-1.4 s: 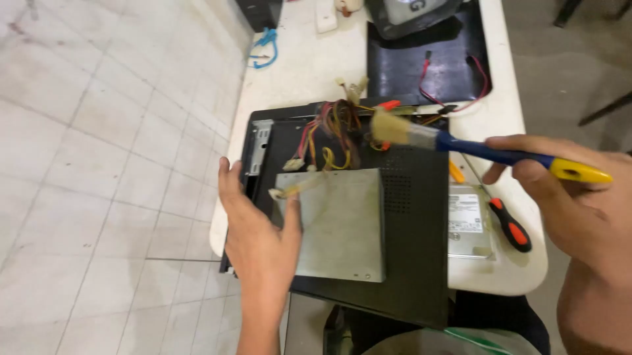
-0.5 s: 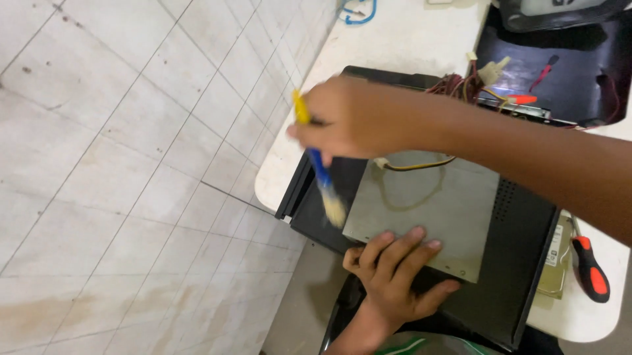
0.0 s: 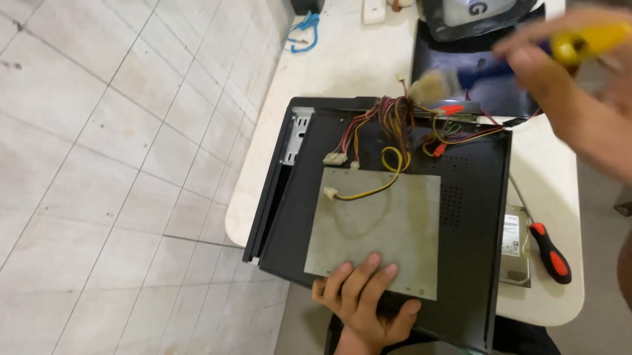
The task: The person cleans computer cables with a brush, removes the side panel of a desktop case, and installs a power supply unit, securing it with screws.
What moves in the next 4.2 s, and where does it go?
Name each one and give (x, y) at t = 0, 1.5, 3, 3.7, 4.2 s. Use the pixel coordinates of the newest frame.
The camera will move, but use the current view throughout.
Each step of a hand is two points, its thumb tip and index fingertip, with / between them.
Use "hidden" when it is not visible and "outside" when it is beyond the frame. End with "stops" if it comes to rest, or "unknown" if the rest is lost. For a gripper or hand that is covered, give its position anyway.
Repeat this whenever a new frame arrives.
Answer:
paintbrush with blue and yellow handle: (504, 67) (538, 140) (593, 73) (562, 84) (541, 139)
bundle of multicoloured power cables: (393, 128) (395, 119) (417, 114) (407, 109) (409, 100)
left hand: (417, 302)/(395, 267) (398, 100)/(405, 100) (381, 83)/(408, 107) (368, 87)/(388, 110) (363, 84)/(382, 109)
right hand: (519, 57)/(501, 59) (551, 141)/(530, 133) outside/(599, 70) (570, 81)/(551, 81) (550, 147)/(534, 139)

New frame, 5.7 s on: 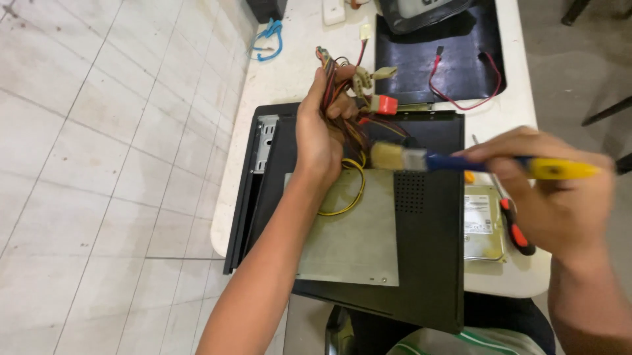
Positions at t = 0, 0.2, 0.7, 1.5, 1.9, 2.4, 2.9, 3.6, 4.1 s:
paintbrush with blue and yellow handle: (479, 164) (515, 136) (585, 112) (498, 161) stops
grey power supply unit: (348, 227) (348, 227) (348, 227) (348, 227) (348, 227) (348, 227) (348, 227) (337, 226) (273, 226)
bundle of multicoloured power cables: (346, 104) (345, 100) (346, 101) (353, 100) (339, 99) (348, 113) (348, 113) (339, 101) (243, 103)
left hand: (319, 70)/(354, 70) (319, 70)/(350, 69) (333, 71)/(357, 72) (365, 75)/(371, 82) (367, 106)/(344, 114) (266, 183)/(276, 151) (261, 266)/(280, 207) (278, 259)/(286, 194) (225, 244)/(235, 208)
right hand: (494, 154)/(477, 159) (530, 161)/(519, 146) (571, 145)/(552, 136) (571, 213)/(586, 197) (556, 232)/(561, 230) (569, 238)/(561, 251) (604, 238)/(623, 220) (378, 273)/(407, 204) (472, 225)/(476, 211)

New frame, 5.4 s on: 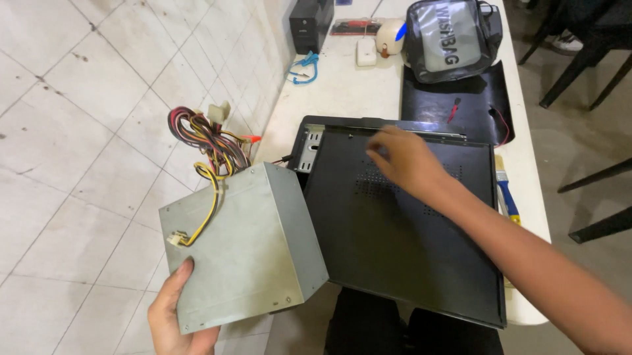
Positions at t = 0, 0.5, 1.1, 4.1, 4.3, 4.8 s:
grey power supply unit: (242, 248) (221, 269) (244, 255) (294, 233) (299, 211) (305, 193)
bundle of multicoloured power cables: (209, 140) (180, 169) (216, 159) (255, 148) (261, 138) (277, 126)
left hand: (189, 262)/(200, 239) (167, 286)/(179, 267) (202, 281)/(198, 265) (247, 238)/(256, 234) (259, 228)/(259, 215) (266, 207)/(276, 190)
right hand: (372, 153)/(369, 151) (354, 131)/(359, 138) (512, 212)/(520, 244) (459, 98)/(458, 113) (465, 150)/(456, 164) (402, 251)/(407, 263)

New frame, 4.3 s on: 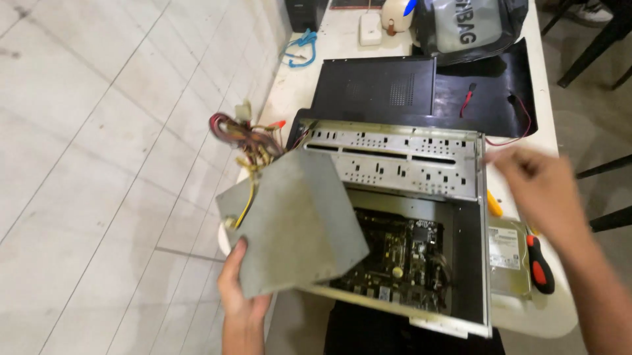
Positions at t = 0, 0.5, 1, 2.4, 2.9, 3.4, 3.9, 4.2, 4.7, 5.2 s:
grey power supply unit: (291, 223) (296, 208) (296, 207) (317, 205) (331, 215) (336, 218) (336, 219) (334, 218) (335, 216) (327, 222)
bundle of multicoloured power cables: (247, 138) (257, 144) (255, 143) (286, 137) (303, 143) (302, 150) (300, 153) (297, 149) (300, 145) (305, 133)
left hand: (245, 246)/(247, 227) (249, 229)/(264, 203) (251, 228)/(254, 196) (254, 229)/(283, 205) (284, 226)/(283, 189) (291, 223)/(289, 195) (291, 223)/(282, 195) (286, 224)/(277, 196) (289, 227)/(275, 191) (302, 233)/(259, 171)
right hand: (486, 158)/(473, 172) (408, 276)/(413, 287) (410, 276)/(412, 285) (371, 177)/(371, 195) (358, 196)/(345, 198) (349, 206)/(348, 200) (350, 204)/(348, 202) (346, 201)/(360, 199) (353, 196)/(360, 203) (388, 182)/(346, 177)

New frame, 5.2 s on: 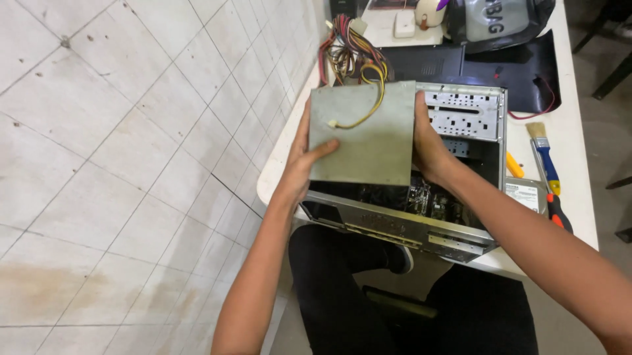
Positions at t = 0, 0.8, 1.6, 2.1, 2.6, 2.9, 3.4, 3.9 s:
grey power supply unit: (361, 134) (349, 127) (375, 109) (378, 107) (345, 123) (343, 134) (338, 145) (341, 152)
bundle of multicoloured power cables: (352, 51) (394, 69) (420, 72) (425, 72) (413, 67) (403, 78) (401, 92) (391, 90)
left hand: (342, 137)/(309, 92) (355, 126)/(318, 62) (371, 56)/(369, 39) (356, 46)/(361, 37) (366, 115)/(326, 51) (368, 118)/(340, 71) (378, 139)/(340, 96) (373, 150)/(337, 109)
right hand: (416, 76)/(379, 108) (383, 115)/(391, 135) (413, 96)/(409, 140) (411, 93)/(369, 115) (382, 113)/(399, 145) (377, 120)/(403, 149) (374, 127)/(378, 164) (367, 126)/(378, 165)

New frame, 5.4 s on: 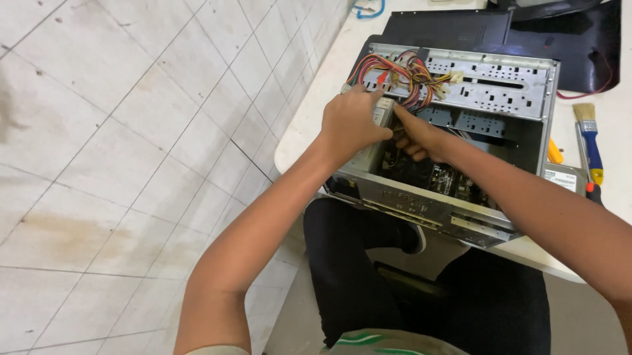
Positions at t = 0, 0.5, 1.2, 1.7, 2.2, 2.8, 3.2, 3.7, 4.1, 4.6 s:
grey power supply unit: (370, 138) (370, 141) (367, 145) (368, 144) (366, 144) (363, 146) (358, 146) stops
bundle of multicoloured power cables: (405, 77) (403, 77) (403, 77) (399, 76) (400, 77) (398, 86) (404, 94) (402, 99) stops
left hand: (395, 133)/(380, 95) (394, 135)/(379, 99) (387, 137)/(377, 110) (382, 139)/(380, 110) (388, 142)/(380, 102) (393, 114)/(376, 112) (382, 123)/(376, 97) (379, 143)/(372, 118) (297, 189)/(306, 195) (343, 202)/(340, 199)
right hand: (388, 102)/(392, 132) (392, 93)/(385, 139) (388, 98)/(388, 136) (390, 101)/(392, 128) (388, 99)/(392, 124) (392, 106)/(392, 135) (386, 113)/(390, 131) (383, 125)/(385, 131) stops

